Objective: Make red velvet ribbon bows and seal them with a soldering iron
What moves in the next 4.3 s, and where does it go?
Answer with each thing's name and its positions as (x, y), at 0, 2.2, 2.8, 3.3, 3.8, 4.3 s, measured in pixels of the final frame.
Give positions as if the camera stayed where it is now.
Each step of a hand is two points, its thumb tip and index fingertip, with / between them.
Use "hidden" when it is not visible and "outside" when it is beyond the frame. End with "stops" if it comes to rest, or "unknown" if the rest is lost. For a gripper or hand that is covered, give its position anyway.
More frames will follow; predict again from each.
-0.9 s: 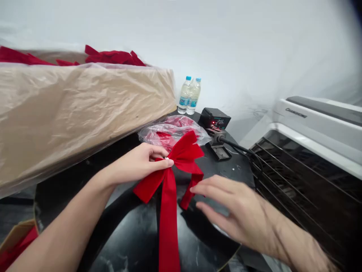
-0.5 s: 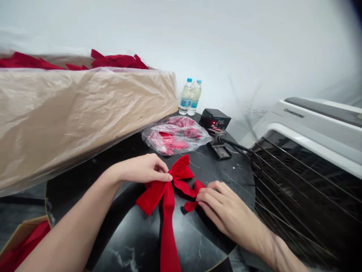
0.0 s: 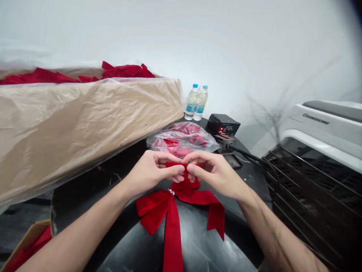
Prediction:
red velvet ribbon bow: (171, 194) (176, 201) (195, 247) outside outside outside
short red velvet strip: (180, 165) (228, 215) (266, 261) outside outside outside
left hand: (184, 171)/(186, 165) (182, 206)/(175, 201) (197, 241)/(196, 239) outside/(203, 266) outside (198, 264)/(184, 216)
right hand: (186, 168)/(181, 163) (224, 212)/(218, 211) (260, 270)/(254, 269) outside outside outside

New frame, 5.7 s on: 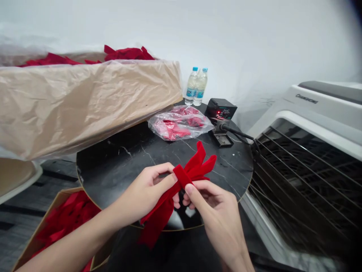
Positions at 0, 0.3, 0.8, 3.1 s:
red velvet ribbon bow: (180, 181) (179, 180) (179, 178) (165, 169)
short red velvet strip: (183, 178) (181, 177) (178, 176) (164, 169)
left hand: (183, 175)/(183, 183) (181, 175)/(181, 174) (181, 179)/(175, 180) (163, 163)/(158, 169)

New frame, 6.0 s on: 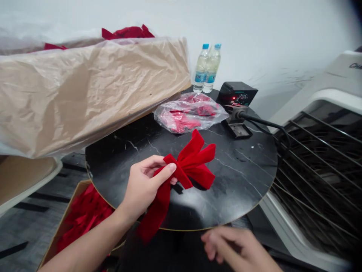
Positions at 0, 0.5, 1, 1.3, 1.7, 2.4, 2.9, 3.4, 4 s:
red velvet ribbon bow: (178, 168) (180, 176) (187, 175) (193, 176) (198, 180) (201, 179) (201, 181) stops
short red velvet strip: (178, 172) (181, 177) (188, 176) (194, 177) (199, 179) (201, 177) (201, 180) (202, 186) (199, 185)
left hand: (175, 165)/(173, 168) (180, 175)/(177, 174) (186, 174)/(185, 173) (193, 170)/(191, 172) (194, 175)/(193, 173) (196, 171)/(193, 170) (197, 171)/(190, 168) (200, 180)/(192, 175) (197, 189)/(204, 182)
right hand: (205, 235)/(201, 249) (182, 186)/(180, 186) (190, 185)/(188, 184) (197, 184)/(196, 189) (205, 184)/(206, 191) (208, 186)/(207, 188) (208, 184)/(210, 191) (207, 189)/(210, 194) (203, 190)/(204, 190)

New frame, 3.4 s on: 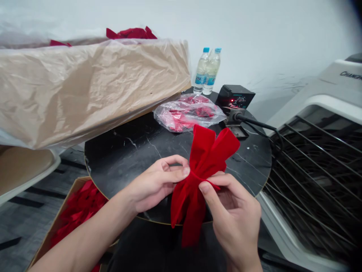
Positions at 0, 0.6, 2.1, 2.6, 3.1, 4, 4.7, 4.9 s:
red velvet ribbon bow: (196, 177) (195, 176) (188, 202) (188, 194) (180, 173) (184, 186) (189, 199) (185, 196)
short red velvet strip: (196, 178) (194, 178) hidden hidden (189, 172) (189, 191) (200, 213) (196, 203)
left hand: (195, 172)/(188, 169) (191, 181)/(199, 175) (187, 201)/(189, 204) (193, 197)/(191, 189) (182, 168)/(175, 169) (187, 182)/(177, 184) (195, 197)/(181, 197) (192, 197)/(177, 194)
right hand: (202, 182)/(203, 186) (197, 183)/(198, 183) (215, 228)/(206, 225) (220, 229)/(195, 215) (221, 219)/(214, 215) (189, 183)/(191, 180) (204, 189)/(200, 193) (198, 201)/(191, 203)

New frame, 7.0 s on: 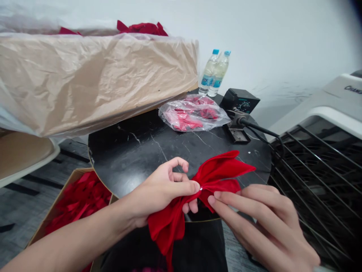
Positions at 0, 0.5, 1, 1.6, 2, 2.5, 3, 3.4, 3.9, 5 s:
red velvet ribbon bow: (200, 188) (203, 191) (204, 199) (205, 197) (203, 199) (199, 194) (194, 173) (196, 182) (198, 186) (199, 179)
short red velvet strip: (207, 200) (208, 202) (207, 206) (207, 203) (204, 198) (199, 191) (194, 173) (196, 180) (198, 183) (199, 177)
left hand: (204, 185)/(187, 173) (204, 186)/(193, 179) (217, 204)/(194, 176) (209, 209)/(202, 181) (205, 210)/(209, 182) (206, 197)/(204, 181) (199, 172)/(196, 162) (204, 184)/(199, 165) (205, 188)/(206, 176) (200, 176)/(205, 172)
right hand: (233, 215)/(212, 203) (241, 227)/(212, 209) (242, 231)/(209, 213) (228, 209)/(211, 207) (212, 198)/(206, 192) (203, 185)/(193, 191) (204, 222)/(195, 209) (199, 181)/(197, 186) (198, 179)/(200, 191) (205, 173)/(203, 192)

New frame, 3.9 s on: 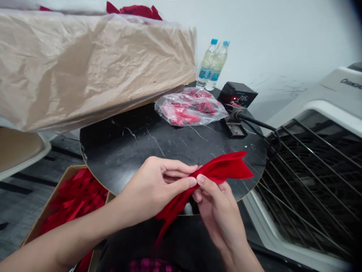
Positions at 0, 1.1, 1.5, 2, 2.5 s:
red velvet ribbon bow: (196, 180) (196, 173) (187, 150) stops
short red velvet strip: (196, 177) (197, 171) (187, 149) (188, 152) (188, 152)
black soldering iron: (244, 116) (244, 116) (244, 116) (250, 118) (282, 114)
left hand: (203, 182)/(204, 170) (198, 170)/(202, 166) (188, 147)/(187, 145) (188, 149)/(188, 149) (189, 150)/(189, 149)
right hand: (196, 173)/(198, 185) (203, 166)/(200, 185) (240, 131)/(245, 130) (245, 117)/(250, 112) (299, 115)/(297, 114)

